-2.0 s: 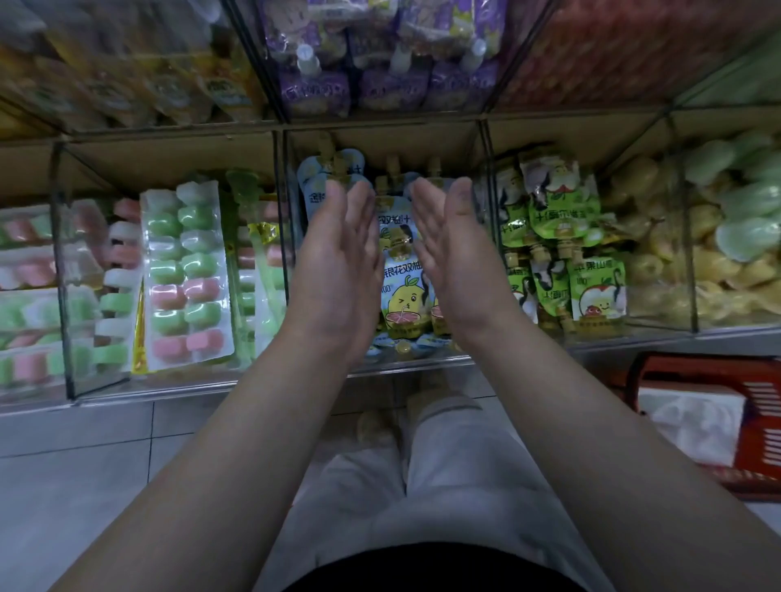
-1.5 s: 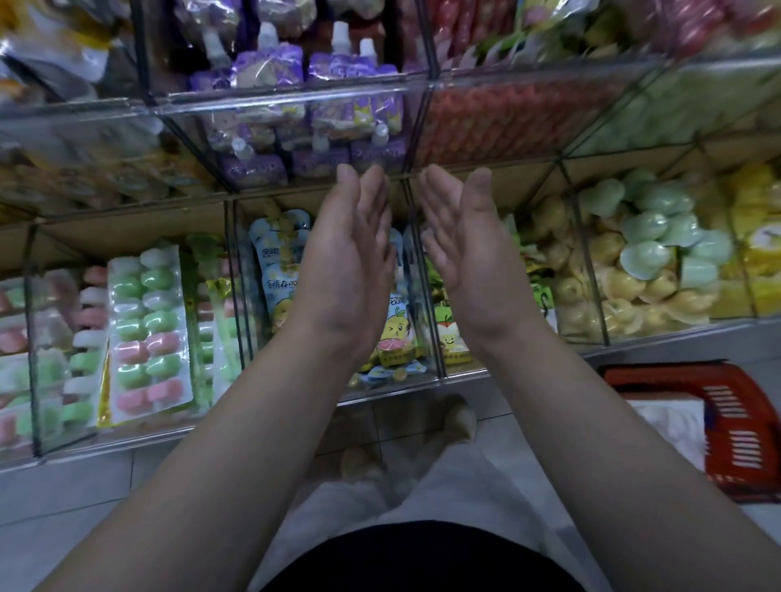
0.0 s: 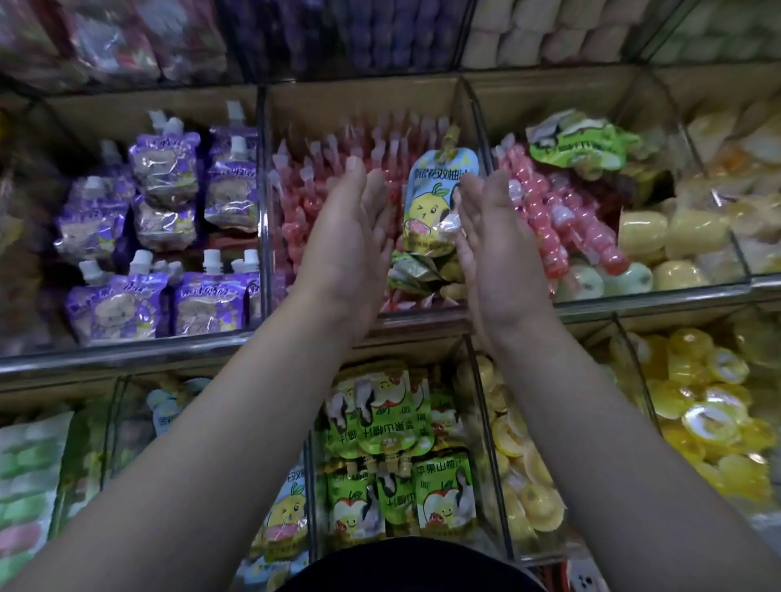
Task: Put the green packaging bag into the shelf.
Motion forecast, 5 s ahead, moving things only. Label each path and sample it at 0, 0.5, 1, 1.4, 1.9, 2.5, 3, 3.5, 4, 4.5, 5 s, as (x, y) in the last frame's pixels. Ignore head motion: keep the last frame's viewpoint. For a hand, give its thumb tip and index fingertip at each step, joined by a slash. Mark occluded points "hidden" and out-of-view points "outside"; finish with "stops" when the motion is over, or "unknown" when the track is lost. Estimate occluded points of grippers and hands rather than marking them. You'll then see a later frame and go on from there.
blue pomelo juice pouch: (434, 205) (434, 205) (431, 205) (438, 191) (434, 185) (400, 190) (362, 251) (249, 346) (213, 420) (209, 457) (236, 448)
left hand: (357, 163)/(383, 170) (408, 145)/(431, 166) (410, 152)/(423, 178) (435, 183)/(450, 182) (417, 179)/(439, 185) (363, 173)/(389, 174) (320, 240)/(344, 230) (197, 337)/(219, 330) (166, 419)/(179, 415) (172, 449)/(178, 448) (194, 453)/(203, 440)
right hand: (493, 167)/(463, 173) (470, 143)/(457, 154) (446, 165)/(449, 167) (455, 166)/(443, 167) (449, 171)/(449, 159) (436, 193)/(437, 166) (406, 251)/(405, 228) (279, 344)/(297, 319) (236, 421)/(256, 397) (231, 453)/(239, 442) (260, 449)/(274, 427)

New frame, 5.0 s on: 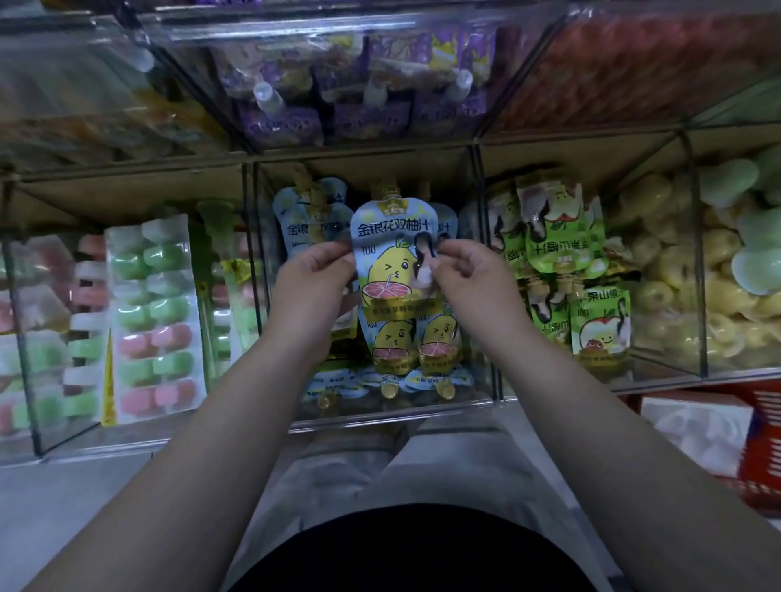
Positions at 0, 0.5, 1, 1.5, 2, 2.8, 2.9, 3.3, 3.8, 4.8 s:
blue pomelo juice pouch: (395, 256) (396, 259) (427, 257) stops
left hand: (352, 256)/(361, 243) (369, 262)/(362, 244) (370, 226)/(378, 205) (443, 157)/(457, 137) (619, 2)/outside outside outside outside outside outside
right hand: (431, 254)/(434, 237) (426, 252)/(416, 254) (442, 205)/(429, 197) (566, 142)/(505, 136) outside outside outside outside outside outside

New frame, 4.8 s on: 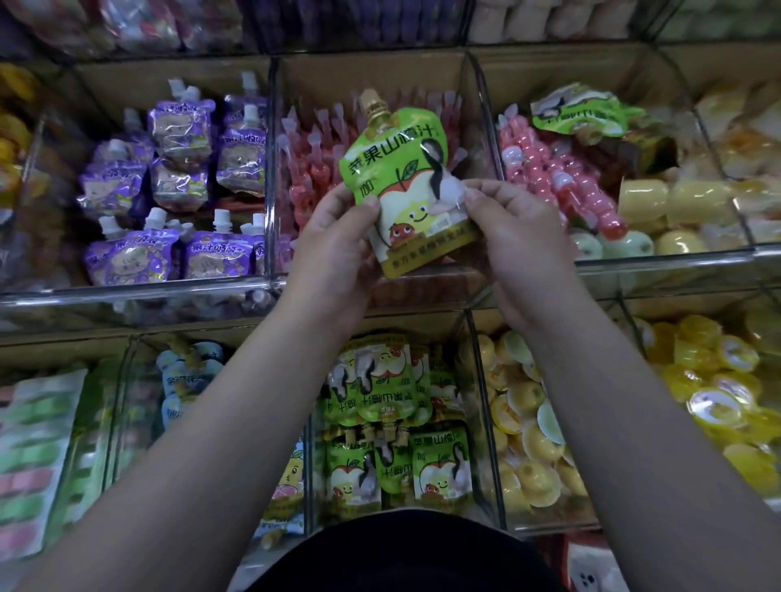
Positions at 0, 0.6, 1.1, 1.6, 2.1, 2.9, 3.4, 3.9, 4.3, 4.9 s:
green apple hawthorn juice pouch: (406, 192) (421, 316) (410, 379) (417, 426) (430, 451) (436, 462) stops
left hand: (378, 201)/(383, 180) (390, 302)/(398, 298) (382, 364)/(384, 373) (392, 403)/(394, 415) (425, 446)/(426, 447) (428, 455)/(418, 463) (408, 423)/(416, 426) (387, 391)/(402, 384) (363, 347)/(390, 332) (348, 248)/(396, 231)
right hand: (461, 192)/(448, 192) (452, 288)/(443, 324) (436, 355)/(430, 380) (436, 399)/(438, 425) (450, 436)/(455, 457) (445, 448)/(451, 428) (445, 414)/(443, 402) (439, 396)/(428, 379) (446, 371)/(421, 345) (479, 277)/(429, 252)

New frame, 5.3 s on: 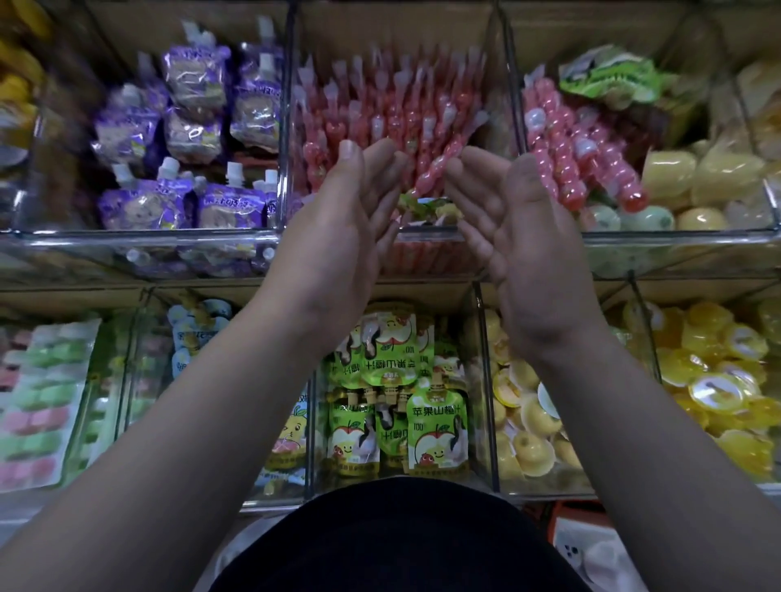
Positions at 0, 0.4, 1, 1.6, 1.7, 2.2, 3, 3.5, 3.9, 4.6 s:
blue pomelo juice pouch: hidden (437, 195) (437, 195) (439, 189) (437, 195) (427, 183) (434, 152) (392, 167) (326, 210) (209, 305)
left hand: (346, 147)/(394, 142) (350, 117)/(385, 122) (412, 100)/(434, 122) (421, 134)/(436, 157) (417, 135)/(432, 166) (412, 133)/(421, 166) (414, 159)/(434, 144) (361, 170)/(388, 134) (299, 197)/(321, 158) (191, 277)/(204, 251)
right hand: (522, 160)/(459, 148) (487, 111)/(442, 123) (461, 116)/(446, 153) (446, 156)/(439, 176) (448, 183)/(436, 186) (436, 179)/(433, 181) (414, 175)/(462, 122) (408, 152)/(413, 162) (350, 200)/(348, 198) (249, 262)/(252, 275)

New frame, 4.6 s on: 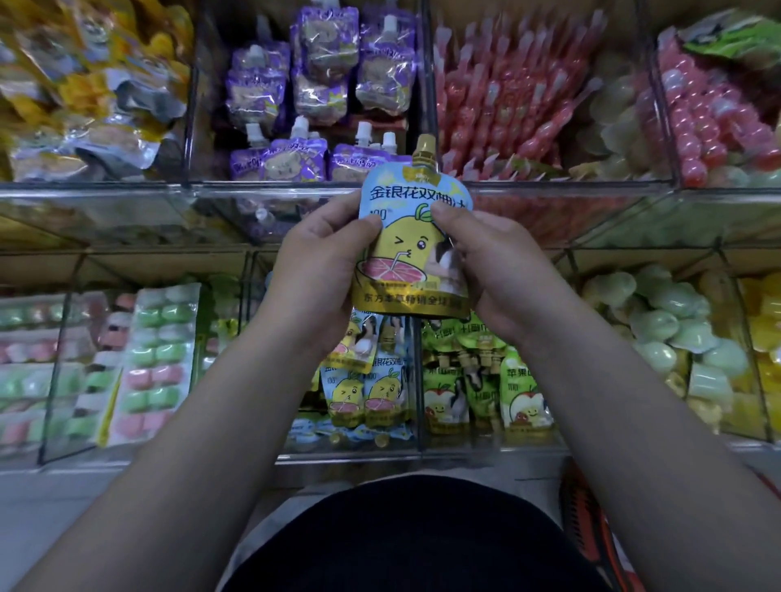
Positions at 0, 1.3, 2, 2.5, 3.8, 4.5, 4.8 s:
blue pomelo juice pouch: (412, 242) (330, 327) (309, 314) stops
left hand: (380, 219)/(394, 194) (290, 319)/(302, 304) (293, 315)/(288, 292) (287, 291)/(301, 280) (426, 164)/(446, 149) (524, 50)/(536, 51) (537, 29)/(540, 34)
right hand: (429, 206)/(414, 224) (355, 312)/(356, 313) (316, 295)/(348, 278) (337, 275)/(344, 263) (529, 165)/(483, 153) (680, 54)/(615, 56) (658, 31)/(600, 49)

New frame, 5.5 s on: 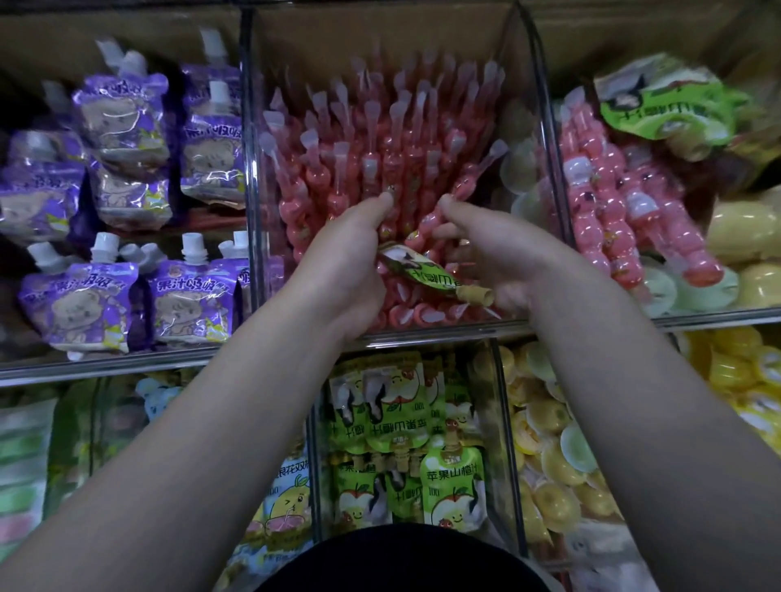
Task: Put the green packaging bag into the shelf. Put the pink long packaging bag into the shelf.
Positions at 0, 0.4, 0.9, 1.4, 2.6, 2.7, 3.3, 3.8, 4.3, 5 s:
green apple hawthorn juice pouch: (419, 269) (414, 256) (426, 238) (434, 325) (466, 462) (463, 462) (452, 443) (432, 419) (436, 426) (436, 426)
left hand: (396, 203)/(406, 217) (395, 216)/(416, 225) (384, 227)/(411, 219) (369, 314)/(378, 272) (389, 416)/(414, 413) (393, 419)/(416, 415) (406, 408)/(424, 399) (431, 407)/(422, 384) (422, 402)/(406, 381) (409, 468)/(424, 406)
right hand: (436, 198)/(422, 230) (441, 199)/(423, 242) (454, 204)/(447, 211) (467, 295)/(466, 280) (483, 416)/(485, 402) (481, 415)/(480, 403) (474, 401)/(466, 392) (438, 402)/(441, 377) (449, 393)/(441, 372) (503, 502)/(456, 430)

